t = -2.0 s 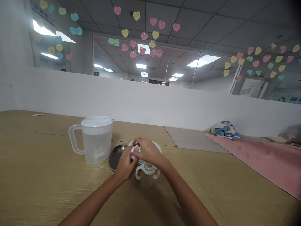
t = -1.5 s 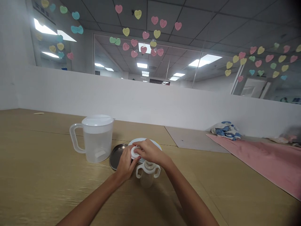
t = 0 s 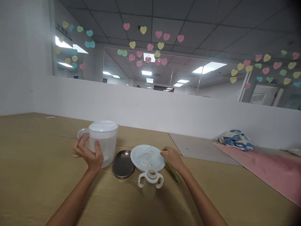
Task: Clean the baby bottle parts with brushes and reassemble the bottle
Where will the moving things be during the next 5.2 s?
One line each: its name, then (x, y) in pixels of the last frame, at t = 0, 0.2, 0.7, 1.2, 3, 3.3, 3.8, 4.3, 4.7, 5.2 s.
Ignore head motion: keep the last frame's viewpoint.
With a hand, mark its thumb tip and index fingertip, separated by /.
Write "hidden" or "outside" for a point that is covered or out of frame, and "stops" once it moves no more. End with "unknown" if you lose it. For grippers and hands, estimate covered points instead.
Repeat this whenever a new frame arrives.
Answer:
translucent lidded pitcher: (103, 144) (102, 145) (111, 146) (118, 150) (102, 144) stops
yellow sponge brush with green handle: (171, 171) (171, 171) (171, 171) (171, 171) (171, 171) (168, 162) (171, 147) (163, 147) stops
clear straw with disc and white weight: (149, 154) (149, 154) (149, 154) (149, 154) (149, 154) (149, 151) (150, 145) (151, 141) (147, 138) (146, 147)
left hand: (97, 141)/(88, 137) (85, 140)/(84, 140) (100, 135)/(98, 134) (110, 136)/(109, 132) (104, 135)/(100, 127) (154, 155)/(154, 157) (149, 148)/(151, 140) (152, 141)/(153, 143) (148, 138)/(147, 138) (151, 142)/(149, 147)
right hand: (163, 153)/(163, 152) (175, 158)/(173, 160) (175, 165)/(173, 167) (175, 165)/(173, 167) (166, 165)/(169, 170) (169, 167)/(169, 169) (173, 157)/(172, 157) (166, 158)/(164, 156) (163, 159)/(161, 157) (166, 158)/(163, 156)

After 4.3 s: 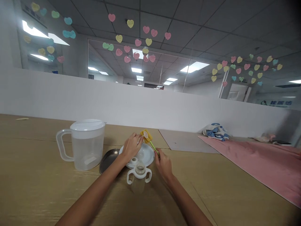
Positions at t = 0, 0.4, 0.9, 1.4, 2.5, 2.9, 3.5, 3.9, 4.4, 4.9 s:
clear straw with disc and white weight: (141, 137) (137, 135) (135, 143) (137, 134) (132, 149) (132, 147) (130, 145) (130, 149) (129, 146) (130, 151)
left hand: (142, 137)/(142, 139) (138, 135)/(137, 135) (140, 139)/(138, 143) (140, 134)/(139, 136) (131, 149)/(130, 149) (131, 147)/(130, 148) (134, 146)/(132, 147) (133, 144)/(133, 147) (131, 142)/(132, 144) (130, 147)/(130, 149)

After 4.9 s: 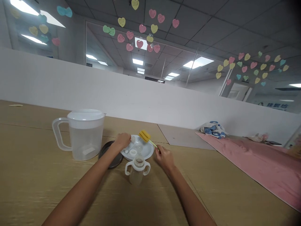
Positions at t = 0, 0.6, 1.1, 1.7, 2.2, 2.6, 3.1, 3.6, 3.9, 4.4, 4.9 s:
clear straw with disc and white weight: (130, 143) (114, 140) (111, 143) (106, 150) stops
clear plastic bottle cap: (139, 144) (139, 144) (139, 144) (138, 125) (144, 137) (144, 133) (128, 125) (116, 138) (115, 140) (114, 145) (114, 145)
left hand: (130, 140)/(129, 141) (118, 134)/(117, 136) unknown

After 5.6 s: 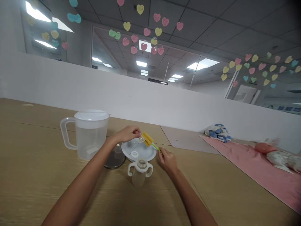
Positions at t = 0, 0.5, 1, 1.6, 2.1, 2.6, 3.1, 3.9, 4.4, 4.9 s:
white screw collar ring: (135, 154) (135, 154) (135, 154) (135, 152) (133, 141) (132, 140) (140, 137) (123, 138) (117, 149) (118, 155)
clear silicone nipple: (141, 138) (131, 136) (115, 156) (117, 156) stops
left hand: (141, 135)/(141, 136) (129, 133)/(129, 133) (114, 154)/(116, 151) (134, 153)/(135, 152) (133, 142)/(132, 140) (132, 140)/(132, 139) (139, 136)/(137, 140) (122, 141)/(120, 142) (117, 152)/(119, 146) (117, 153)/(121, 144)

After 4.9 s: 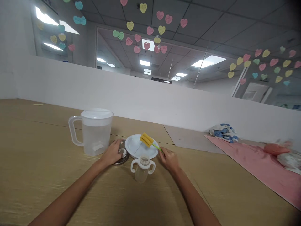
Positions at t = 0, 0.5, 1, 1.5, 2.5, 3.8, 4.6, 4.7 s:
yellow sponge brush with green handle: (152, 143) (154, 142) (156, 140) (153, 143) (158, 146) (159, 144) (165, 147) (165, 147)
baby bottle with white handles: (142, 169) (145, 172) (147, 172) (124, 143) (130, 141) (133, 137) (141, 170) (142, 174)
left hand: (121, 151)/(125, 142) (148, 172)/(148, 156) (149, 177)/(147, 157) (131, 145)/(128, 133) (137, 145)/(143, 137) (138, 141)/(144, 136) (144, 178)/(146, 159) (144, 182)/(146, 162)
right hand: (160, 150)/(160, 149) (161, 150)/(160, 148) (161, 149)/(160, 146) (158, 150)/(156, 147) (160, 151)/(158, 148) (160, 150)/(159, 147) (165, 154)/(165, 156) (165, 154)/(165, 156)

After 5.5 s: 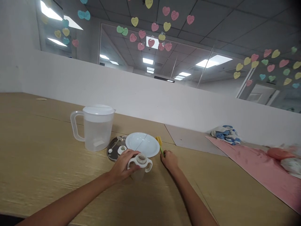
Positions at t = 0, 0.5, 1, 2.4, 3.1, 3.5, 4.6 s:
clear straw with disc and white weight: (114, 144) (114, 144) (114, 144) (121, 135) (132, 144) (134, 146) (136, 145)
thin wire straw brush: (141, 143) (141, 143) (137, 143) (148, 128) (152, 117) (144, 126) (145, 127)
left hand: (140, 166)/(141, 154) (129, 151)/(131, 143) (118, 148)/(118, 150) (121, 139)/(123, 140) (136, 145)/(137, 144) (137, 146)/(136, 151) (138, 147)/(136, 151)
right hand: (162, 154)/(164, 156) (168, 147)/(166, 147) (140, 142)/(139, 139) (149, 135)/(144, 133) (150, 131)/(145, 122) (144, 135)/(139, 129) (143, 136)/(137, 132)

